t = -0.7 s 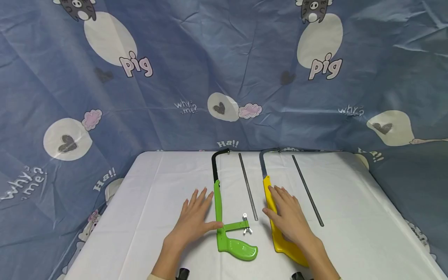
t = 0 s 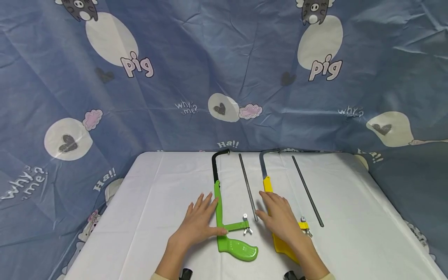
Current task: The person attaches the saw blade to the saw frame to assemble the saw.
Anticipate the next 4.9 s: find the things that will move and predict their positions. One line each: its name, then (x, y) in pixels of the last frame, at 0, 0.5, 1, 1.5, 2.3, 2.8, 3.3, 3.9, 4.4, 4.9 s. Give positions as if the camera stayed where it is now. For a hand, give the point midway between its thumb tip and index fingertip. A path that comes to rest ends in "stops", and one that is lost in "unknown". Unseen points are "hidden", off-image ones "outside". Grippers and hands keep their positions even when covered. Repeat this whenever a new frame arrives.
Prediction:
right hand: (253, 201) (251, 203) (248, 206) (248, 207) (248, 210) (250, 212) stops

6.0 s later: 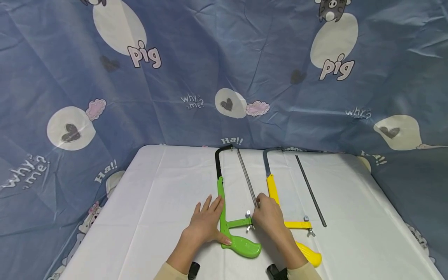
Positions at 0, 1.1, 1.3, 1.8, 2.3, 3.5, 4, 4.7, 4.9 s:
right hand: (253, 206) (247, 200) (246, 200) (245, 200) (244, 200) (243, 204) stops

